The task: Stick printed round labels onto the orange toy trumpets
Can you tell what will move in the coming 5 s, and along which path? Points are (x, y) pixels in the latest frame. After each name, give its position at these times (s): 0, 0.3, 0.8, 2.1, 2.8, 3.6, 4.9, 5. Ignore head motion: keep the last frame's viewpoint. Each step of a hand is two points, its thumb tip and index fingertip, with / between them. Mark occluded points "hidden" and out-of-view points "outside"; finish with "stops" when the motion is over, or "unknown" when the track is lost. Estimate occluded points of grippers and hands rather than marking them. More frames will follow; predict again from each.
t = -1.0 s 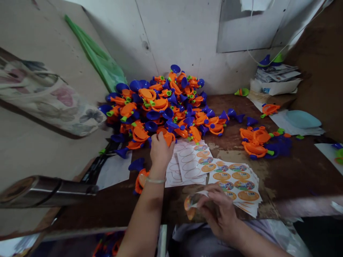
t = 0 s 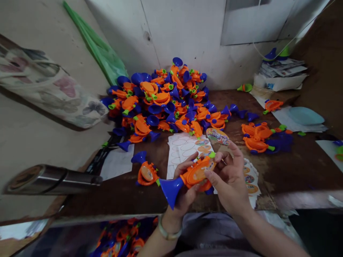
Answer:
orange toy trumpet: (197, 173) (198, 174) (200, 171) (197, 171) (195, 171) (193, 167) (200, 163) (200, 163)
colourful oval label: (218, 136) (217, 138) (218, 138) (219, 142) (204, 139) (194, 166) (208, 169) (208, 168)
left hand: (200, 186)/(192, 166) (204, 189)/(195, 168) (205, 183)/(198, 166) (198, 181)/(194, 170) (195, 171)/(188, 159) (199, 172)/(188, 156) (203, 174)/(193, 157) (200, 170)/(193, 157)
right hand: (203, 170)/(224, 144) (205, 173)/(225, 146) (206, 171)/(226, 146) (210, 163)/(227, 146) (205, 161)/(215, 138) (197, 190)/(213, 160) (205, 167)/(217, 162) (206, 167)/(216, 163)

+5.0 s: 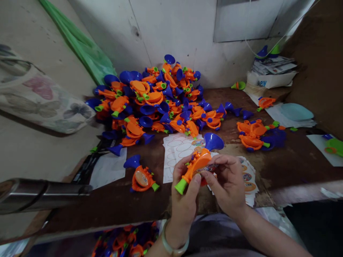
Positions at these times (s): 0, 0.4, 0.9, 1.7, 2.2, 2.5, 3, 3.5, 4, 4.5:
white sheet of oval labels: (182, 149) (182, 149) (182, 149) (182, 149) (182, 149) (193, 168) (205, 206) (204, 200) (199, 192) (198, 197)
orange toy trumpet: (197, 166) (197, 167) (196, 168) (152, 170) (147, 171) (149, 174) stops
colourful oval label: (206, 169) (202, 171) (201, 172) hidden hidden (150, 172) stops
left hand: (198, 173)/(190, 159) (197, 178)/(189, 164) (196, 176)/(188, 164) (163, 176)/(154, 160) (160, 181)/(160, 165) (182, 164)/(183, 151) (202, 172)/(198, 165) (204, 174)/(200, 167) (193, 162)/(187, 156) (194, 172)/(195, 168)
right hand: (204, 170)/(214, 165) (207, 161)/(210, 161) (204, 160)/(209, 158) (212, 158)/(212, 148) (202, 156)/(202, 142) (206, 160)/(203, 150) (206, 176)/(201, 173) (211, 176)/(202, 181) (208, 181)/(205, 168) (205, 183)/(198, 171)

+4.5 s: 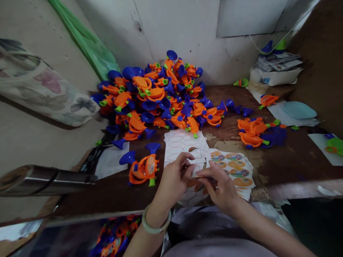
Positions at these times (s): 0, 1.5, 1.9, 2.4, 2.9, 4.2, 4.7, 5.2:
white sheet of oval labels: (194, 187) (178, 140) stops
orange toy trumpet: (193, 125) (196, 156) (197, 157) (199, 159) (198, 158) (213, 140) (194, 156) (196, 159)
orange oval label: hidden hidden (211, 156) (201, 164) (202, 162) (211, 145) hidden hidden
colourful oval label: hidden (215, 110) (240, 116) (228, 122) (224, 120) (248, 108) (211, 162) (200, 161)
left hand: (193, 166)/(194, 162) (192, 156)/(192, 145) (192, 164)/(187, 147) (201, 175)/(190, 151) (196, 163)/(188, 153) (197, 159)/(194, 148) (194, 163)/(185, 147) (203, 176)/(190, 150)
right hand: (203, 176)/(195, 164) (204, 148)/(222, 114) (222, 148)/(246, 123) (211, 155)/(235, 129) (209, 153)/(230, 127) (217, 144)/(236, 125) (208, 153)/(212, 154) (202, 151)/(210, 152)

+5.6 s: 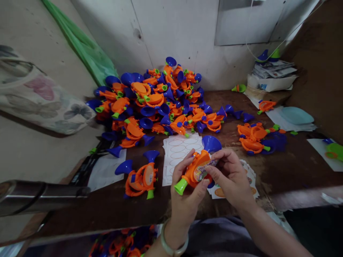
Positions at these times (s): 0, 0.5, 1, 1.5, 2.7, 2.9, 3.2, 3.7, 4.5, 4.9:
white sheet of oval labels: (181, 152) (181, 152) (181, 152) (181, 152) (181, 152) (181, 152) (181, 152) (191, 170) (211, 189) (209, 193)
orange toy trumpet: (197, 169) (195, 167) (194, 166) (194, 167) (143, 167) (147, 177) (158, 180) stops
orange oval label: hidden hidden hidden hidden (195, 168) (195, 168) (195, 168) (202, 172) (210, 184) (215, 194)
colourful oval label: hidden hidden hidden hidden (194, 160) (194, 160) (194, 160) (197, 164) (215, 167) (230, 170)
left hand: (207, 179)/(193, 161) (202, 175)/(192, 160) (198, 174)/(191, 162) (197, 176)/(190, 164) (155, 178)/(155, 163) (153, 186)/(157, 167) (168, 191)/(169, 165) (188, 154)/(182, 139) (197, 159)/(197, 156) (190, 151)/(187, 149)
right hand: (204, 167)/(214, 160) (204, 167)/(213, 162) (202, 168)/(212, 162) (205, 164)/(210, 163) (214, 163)/(212, 155) (203, 162)/(204, 156) (197, 167)/(197, 157) (205, 162)/(204, 148) (224, 186)/(209, 183) (230, 186)/(234, 181)

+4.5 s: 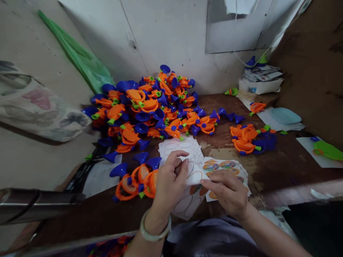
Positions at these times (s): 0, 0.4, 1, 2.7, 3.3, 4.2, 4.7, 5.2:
white sheet of oval labels: (190, 186) (192, 191) (188, 182) (176, 153) stops
orange toy trumpet: hidden hidden hidden (194, 162) (204, 169) (197, 172) (195, 167) (195, 167)
orange oval label: (200, 185) (204, 193) (204, 185) hidden (232, 165) (208, 175) (200, 170) (199, 172)
colourful oval label: (205, 168) (217, 169) (210, 172) hidden (231, 127) (211, 135) (217, 140) (216, 140)
left hand: (188, 161)/(188, 158) (180, 153)/(178, 152) (184, 156)/(180, 154) (191, 162)/(189, 153) (203, 182)/(200, 174) (207, 173)/(198, 166) (198, 182)/(186, 156) (201, 180)/(190, 161)
right hand: (211, 185)/(198, 183) (217, 185)/(218, 180) (214, 183)/(206, 175) (208, 170)/(212, 150) (221, 156)/(236, 132) (209, 164)/(221, 139) (204, 165)/(225, 141) (203, 166)/(224, 143)

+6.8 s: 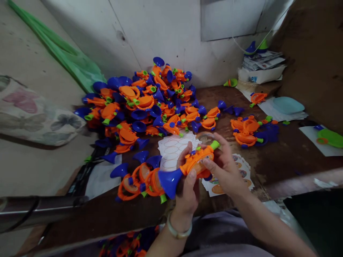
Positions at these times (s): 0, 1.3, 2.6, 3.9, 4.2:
orange toy trumpet: (197, 161) (195, 168) (120, 182) hidden hidden
colourful oval label: (206, 137) (200, 172) (120, 182) hidden hidden
left hand: (194, 170)/(190, 153) (200, 184)/(192, 157) (109, 183)/(112, 176) (126, 235)/(125, 231) (183, 206)/(188, 193)
right hand: (208, 152)/(216, 132) (202, 162)/(205, 161) (195, 156)/(199, 138) (222, 185)/(210, 177) (232, 182)/(218, 179)

